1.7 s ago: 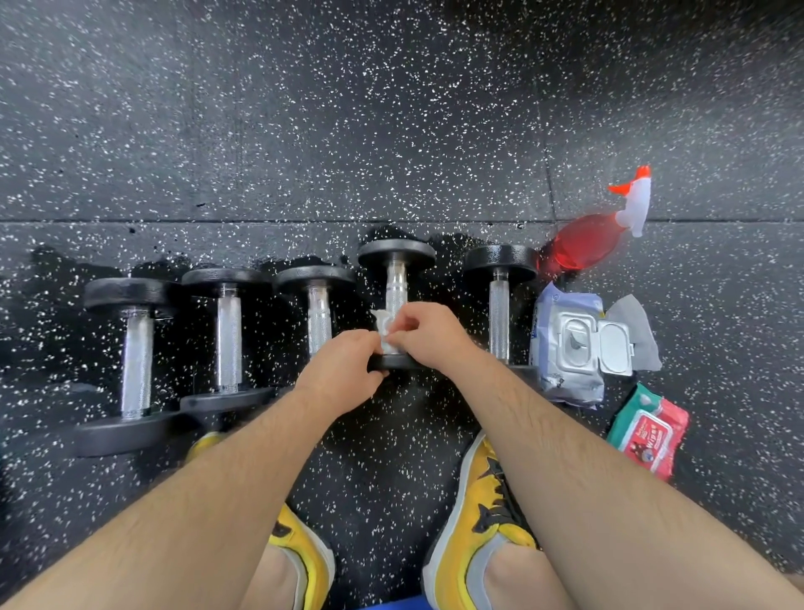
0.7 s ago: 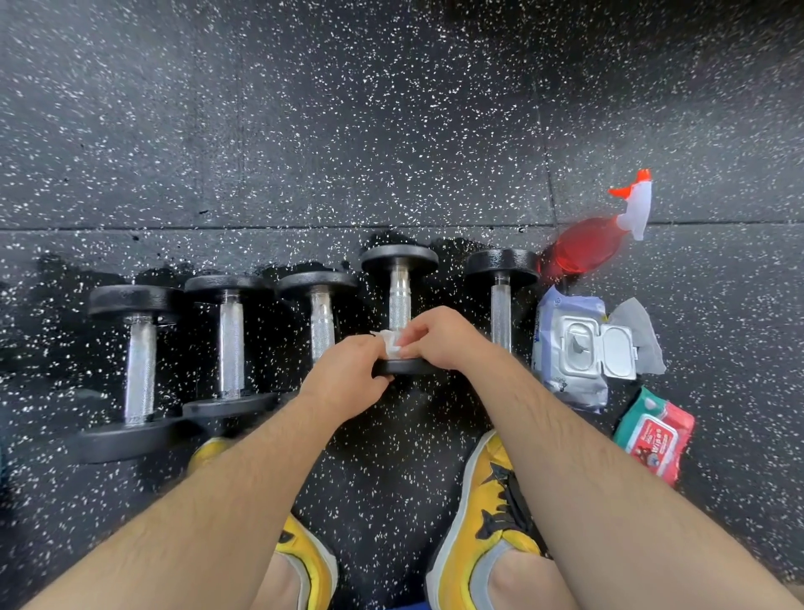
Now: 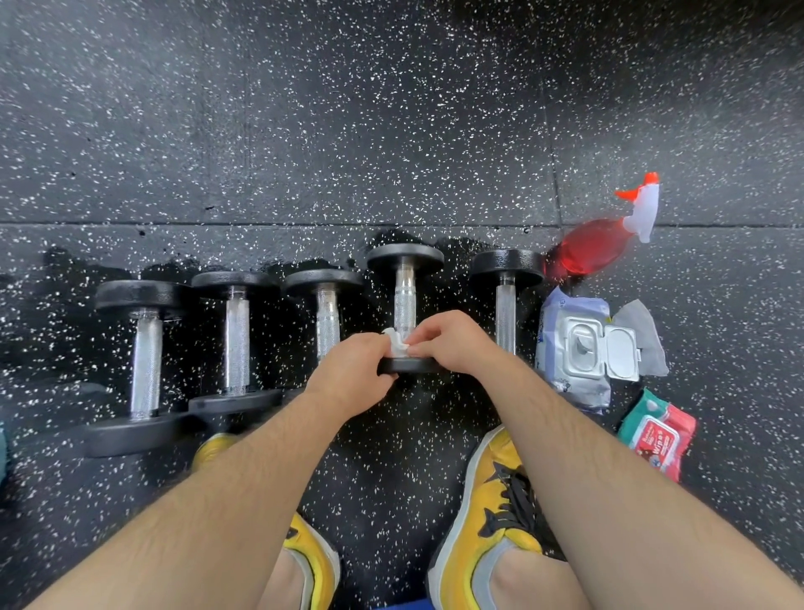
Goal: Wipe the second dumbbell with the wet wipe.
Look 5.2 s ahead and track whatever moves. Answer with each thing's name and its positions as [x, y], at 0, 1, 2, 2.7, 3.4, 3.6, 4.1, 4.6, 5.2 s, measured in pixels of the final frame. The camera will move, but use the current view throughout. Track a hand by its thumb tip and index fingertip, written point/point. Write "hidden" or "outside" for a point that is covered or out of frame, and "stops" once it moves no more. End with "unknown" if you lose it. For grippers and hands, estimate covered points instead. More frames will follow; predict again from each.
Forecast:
white wet wipe: [397, 341] [391, 302] [394, 303] [396, 284] [398, 287] [396, 303] stops
left hand: [392, 370]/[387, 365] [397, 362]/[406, 350] [398, 377]/[401, 358] [400, 372]/[398, 362] stops
right hand: [408, 349]/[407, 346] [405, 308]/[398, 305] [409, 294]/[401, 286] [421, 280]/[420, 289] [425, 285]/[420, 294] [415, 296]/[411, 307] [426, 296]/[421, 303] [416, 294]/[413, 299] [415, 294]/[419, 310]

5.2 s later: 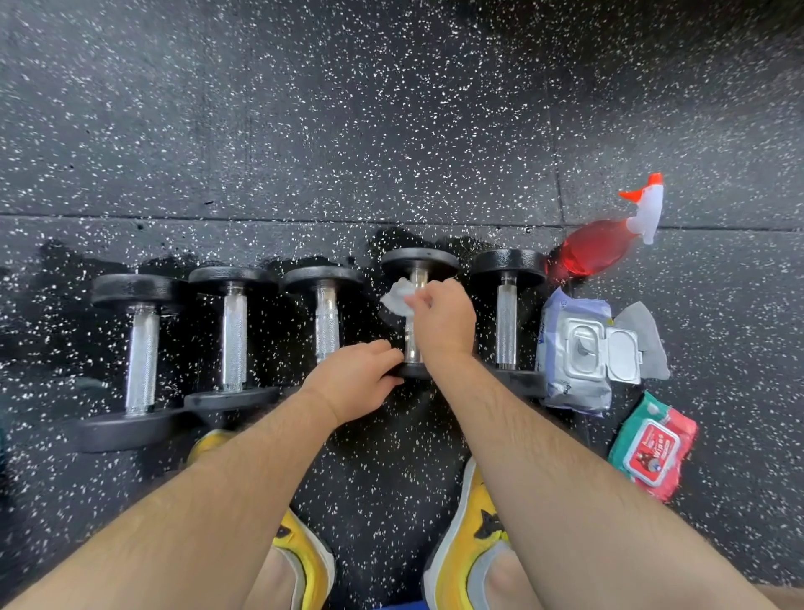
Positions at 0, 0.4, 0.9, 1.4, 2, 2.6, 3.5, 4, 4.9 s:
white wet wipe: [400, 297] [401, 290] [413, 293] [400, 317] [402, 341] [400, 347] [410, 353] [401, 305] [418, 286]
right hand: [415, 293]/[418, 309] [414, 287]/[417, 299] [420, 296]/[427, 314] [412, 313]/[415, 324] [402, 327]/[402, 327] [403, 349]/[401, 347] [411, 350]/[408, 347] [404, 293]/[404, 293] [412, 287]/[427, 289]

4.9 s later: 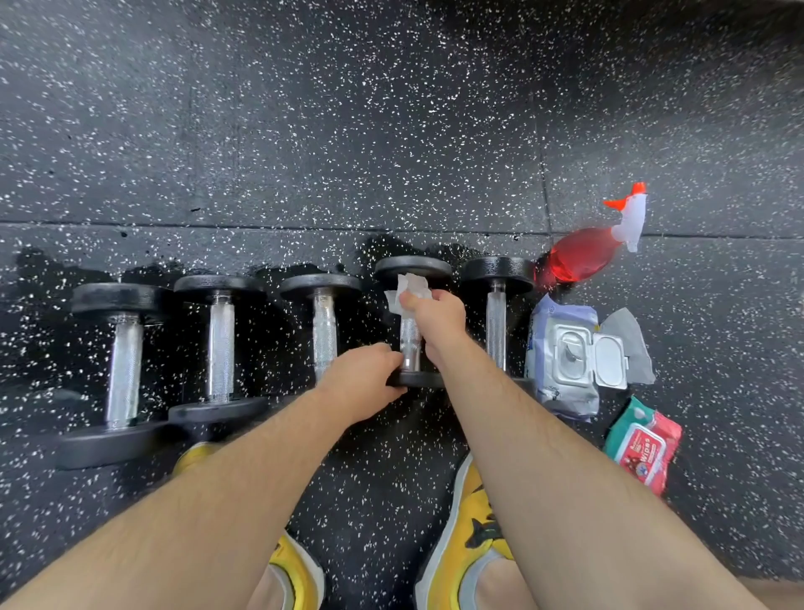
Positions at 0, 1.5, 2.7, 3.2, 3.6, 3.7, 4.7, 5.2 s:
white wet wipe: [408, 293] [389, 294] [394, 307] [399, 297] [397, 319] [395, 324] [392, 332] [399, 326]
left hand: [407, 383]/[398, 372] [387, 383]/[387, 374] [390, 383]/[390, 373] [396, 383]/[396, 375] stops
right hand: [402, 294]/[417, 296] [403, 285]/[401, 292] [410, 305]/[402, 311] [421, 293]/[411, 308] [418, 315]/[409, 331] [415, 319]/[406, 328] [408, 319]/[406, 327] [409, 312]/[405, 310]

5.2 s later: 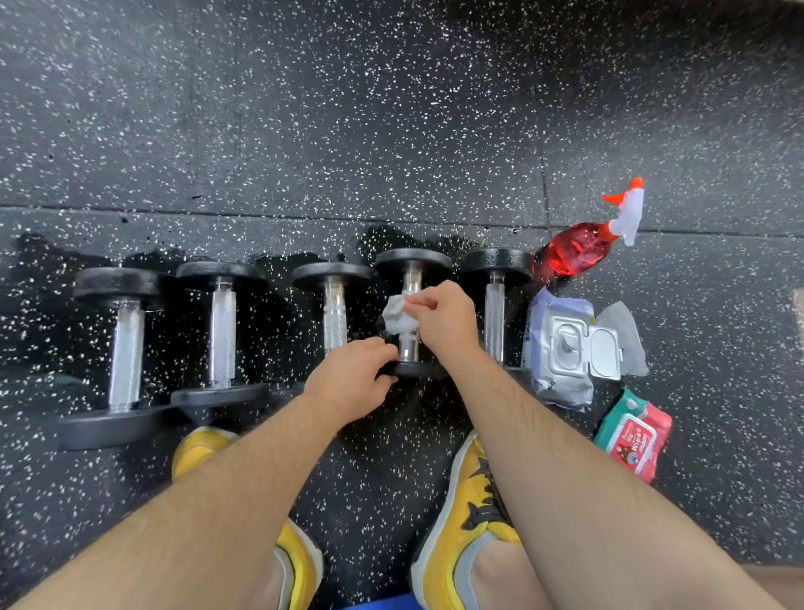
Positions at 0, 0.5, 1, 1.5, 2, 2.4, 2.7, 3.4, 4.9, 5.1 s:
white wet wipe: [400, 316] [401, 342] [405, 351] [395, 345] [403, 349] [402, 348] [401, 330] [401, 309] [411, 298] [413, 294]
left hand: [396, 373]/[397, 362] [393, 375]/[394, 368] [394, 372]/[394, 367] [394, 374]/[408, 357] [393, 373]/[395, 367] [391, 372]/[392, 369] [390, 371]/[393, 364] [394, 368]/[391, 364] [420, 378]/[416, 360] [417, 377]/[412, 360]
right hand: [409, 302]/[406, 300] [405, 329]/[400, 328] [413, 352]/[406, 352] [403, 350]/[396, 353] [411, 349]/[402, 351] [410, 348]/[402, 350] [413, 322]/[408, 323] [401, 304]/[408, 305] [424, 287]/[420, 302] [430, 287]/[423, 299]

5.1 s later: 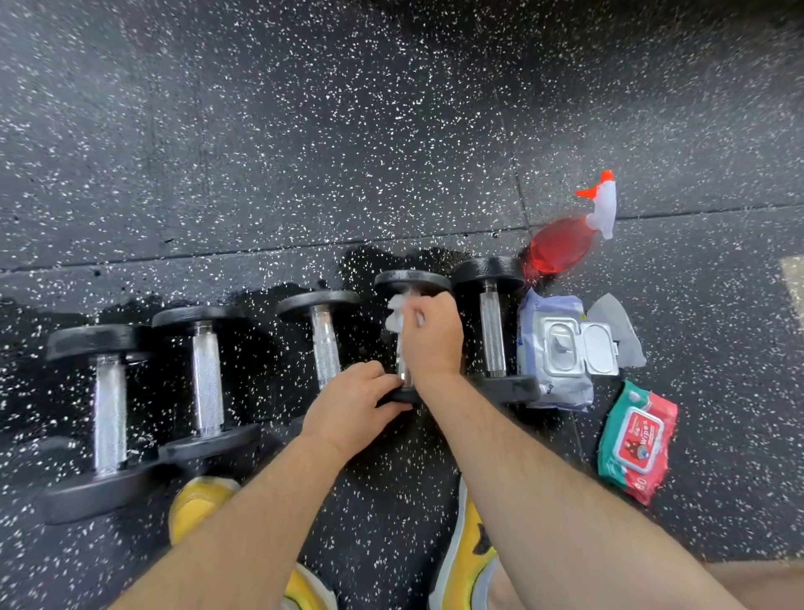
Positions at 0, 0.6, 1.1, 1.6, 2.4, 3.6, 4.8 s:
white wet wipe: [397, 313] [398, 313] [394, 330] [394, 342] [395, 369] [406, 370] [397, 351]
left hand: [410, 399]/[403, 382] [409, 400]/[400, 383] [410, 399]/[403, 384] [407, 399]/[400, 385] [409, 399]/[410, 379] [395, 403]/[379, 387] [394, 404]/[404, 390]
right hand: [414, 304]/[409, 317] [414, 310]/[410, 321] [399, 325]/[397, 333] [401, 335]/[401, 342] [401, 370]/[397, 371] [404, 373]/[417, 355] [407, 342]/[395, 351]

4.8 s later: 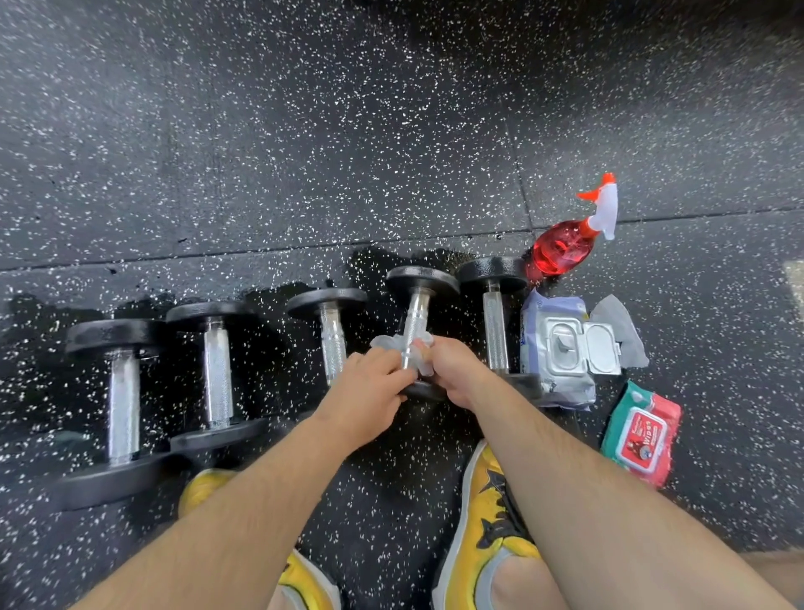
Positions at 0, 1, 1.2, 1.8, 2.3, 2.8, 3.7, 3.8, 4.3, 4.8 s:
white wet wipe: [402, 348] [397, 372] [396, 353] [394, 372] [395, 337] [403, 320] [414, 308] [411, 310] [410, 324] [414, 324]
left hand: [399, 399]/[409, 385] [406, 401]/[397, 389] [411, 403]/[396, 392] [406, 402]/[389, 395] [408, 402]/[389, 393] [405, 402]/[387, 395] [412, 401]/[395, 394] stops
right hand: [412, 339]/[400, 348] [395, 371]/[395, 376] [403, 352]/[406, 352] [408, 367]/[406, 368] [410, 336]/[409, 343] [418, 319]/[421, 333] [435, 305]/[432, 313] [429, 293]/[432, 309] [405, 317]/[419, 324] [405, 317]/[415, 334]

